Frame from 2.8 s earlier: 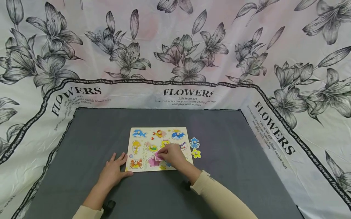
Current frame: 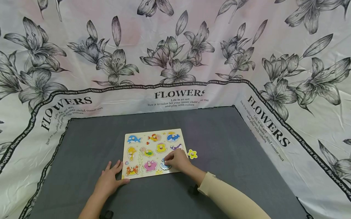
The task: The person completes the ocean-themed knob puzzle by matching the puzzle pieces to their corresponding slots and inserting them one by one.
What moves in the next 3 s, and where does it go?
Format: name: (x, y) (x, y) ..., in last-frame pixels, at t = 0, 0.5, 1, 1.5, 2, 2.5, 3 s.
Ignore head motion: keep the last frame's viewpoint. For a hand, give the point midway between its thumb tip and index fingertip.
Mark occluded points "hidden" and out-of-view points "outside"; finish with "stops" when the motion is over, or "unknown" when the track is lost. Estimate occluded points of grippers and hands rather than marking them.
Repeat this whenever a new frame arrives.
yellow starfish puzzle piece: (192, 154) (192, 154) (192, 154) (192, 154) (192, 153) (186, 155) (181, 159)
right hand: (167, 161) (169, 160) (185, 151) (194, 151) (194, 152) (189, 154) (183, 155)

